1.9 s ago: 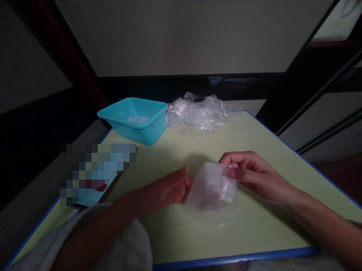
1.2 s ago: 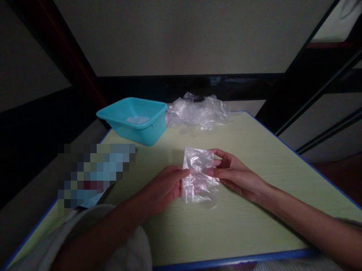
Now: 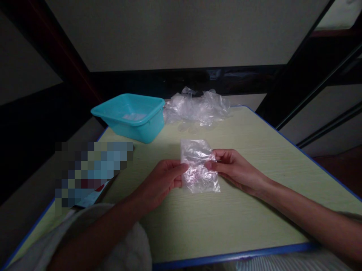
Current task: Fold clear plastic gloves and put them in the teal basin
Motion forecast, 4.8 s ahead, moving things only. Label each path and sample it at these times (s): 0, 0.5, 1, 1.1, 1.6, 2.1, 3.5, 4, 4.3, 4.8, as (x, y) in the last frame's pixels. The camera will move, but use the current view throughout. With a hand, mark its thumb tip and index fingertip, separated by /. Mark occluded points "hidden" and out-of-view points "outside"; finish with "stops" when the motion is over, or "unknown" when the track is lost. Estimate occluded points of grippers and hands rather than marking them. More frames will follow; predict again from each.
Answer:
folded clear plastic glove: (199, 166) (199, 159) (199, 155) (200, 154) (200, 147) (197, 154) (196, 171) (196, 171) (196, 171) (195, 180)
left hand: (199, 165)/(198, 170) (189, 162)/(190, 167) (190, 160)/(189, 161) (190, 160)/(190, 161) (189, 158)/(188, 158) (190, 163)/(188, 164) (206, 215)/(215, 190) (206, 229)/(220, 201) (208, 245)/(225, 206) (182, 166)/(189, 168)
right hand: (202, 169)/(206, 167) (203, 168)/(209, 165) (204, 168)/(206, 164) (204, 164)/(207, 162) (206, 163)/(210, 163) (203, 166)/(210, 161) (218, 186)/(216, 190) (217, 185)/(213, 186) (217, 184)/(213, 185) (205, 216)/(216, 211)

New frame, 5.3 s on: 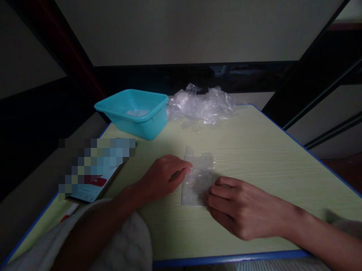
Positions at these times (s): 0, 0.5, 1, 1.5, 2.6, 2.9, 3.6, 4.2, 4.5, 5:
folded clear plastic glove: (198, 179) (198, 179) (198, 179) (199, 179) (200, 172) (202, 169) (201, 161) (201, 161) (196, 162) (195, 161)
left hand: (187, 168)/(193, 171) (175, 174)/(194, 173) (174, 175)/(194, 173) (181, 184)/(192, 178) (185, 174)/(194, 173) (183, 172)/(193, 161) (188, 167)/(182, 140) (186, 164)/(183, 141) (186, 163)/(184, 140) (195, 169)/(197, 149)
right hand: (208, 211)/(216, 215) (208, 212)/(217, 213) (208, 209)/(216, 213) (216, 196)/(209, 199) (211, 187)/(209, 191) (211, 178)/(208, 179) (206, 162)/(208, 149) (212, 153)/(212, 145) (198, 180)/(193, 160) (196, 188)/(193, 154)

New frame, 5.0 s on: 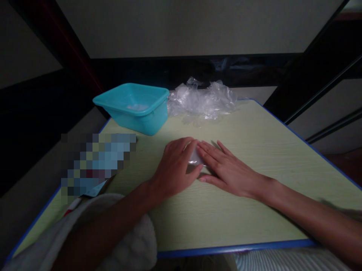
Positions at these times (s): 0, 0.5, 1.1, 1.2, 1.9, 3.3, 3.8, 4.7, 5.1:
folded clear plastic glove: (196, 156) (201, 160) (200, 160) (200, 160) (201, 160) (198, 157) (198, 156) (200, 153) (204, 161)
left hand: (197, 163)/(199, 143) (204, 170)/(201, 149) (204, 174)/(198, 149) (204, 174)/(198, 150) (204, 174)/(198, 150) (194, 170)/(195, 147) (193, 170)/(193, 148) (190, 160)/(198, 158) (194, 152)/(187, 168)

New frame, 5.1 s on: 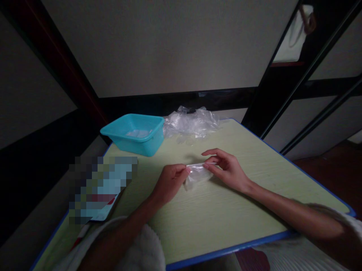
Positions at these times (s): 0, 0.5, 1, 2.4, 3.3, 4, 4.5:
folded clear plastic glove: (199, 175) (201, 173) (200, 173) (196, 167) (155, 120) (138, 131) (138, 132)
left hand: (190, 168)/(185, 183) (192, 167)/(192, 169) (188, 162)/(188, 161) (183, 170)/(184, 155) (174, 167)/(171, 159) (178, 171)/(176, 160) (180, 174)/(179, 161)
right hand: (204, 165)/(202, 157) (202, 166)/(202, 152) (200, 167)/(201, 153) (198, 168)/(193, 158) (160, 119)/(152, 113) (128, 123)/(130, 123) (132, 125)/(134, 126)

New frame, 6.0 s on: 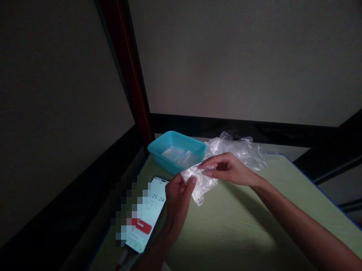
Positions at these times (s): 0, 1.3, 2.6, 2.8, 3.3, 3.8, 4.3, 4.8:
folded clear plastic glove: (200, 181) (211, 168) (186, 148) (185, 154) (188, 161) (188, 162) (188, 162) (188, 166)
left hand: (196, 175)/(197, 171) (193, 180)/(196, 167) (191, 188)/(202, 179) stops
right hand: (205, 174)/(199, 171) (218, 171)/(223, 173) (187, 145)/(190, 145) (184, 152)/(185, 150) (183, 164)/(182, 162) (189, 162)/(186, 158) (190, 160)/(181, 155) (189, 165)/(185, 172)

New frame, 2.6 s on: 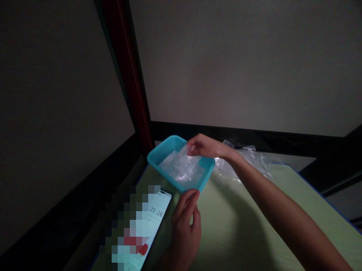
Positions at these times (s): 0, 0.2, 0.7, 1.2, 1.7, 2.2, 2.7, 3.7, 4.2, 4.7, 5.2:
folded clear plastic glove: (186, 163) (185, 168) (189, 173) (189, 174) (188, 174) (188, 178) (186, 177) (186, 174) stops
left hand: (192, 204)/(203, 194) (191, 203)/(203, 193) (192, 203)/(202, 192) (191, 203)/(203, 192) (192, 203)/(203, 193) (192, 202)/(202, 194) (191, 203)/(202, 193) (192, 202)/(202, 191) (193, 201)/(200, 183) (192, 200)/(196, 179) (213, 226)/(229, 209)
right hand: (187, 155)/(190, 156) (184, 163)/(186, 161) (183, 175)/(183, 172) (190, 173)/(186, 168) (191, 171)/(181, 165) (190, 175)/(185, 183) (180, 190)/(178, 184) (195, 165)/(188, 168) (194, 162)/(190, 164) (242, 159)/(234, 159) (240, 180)/(232, 168)

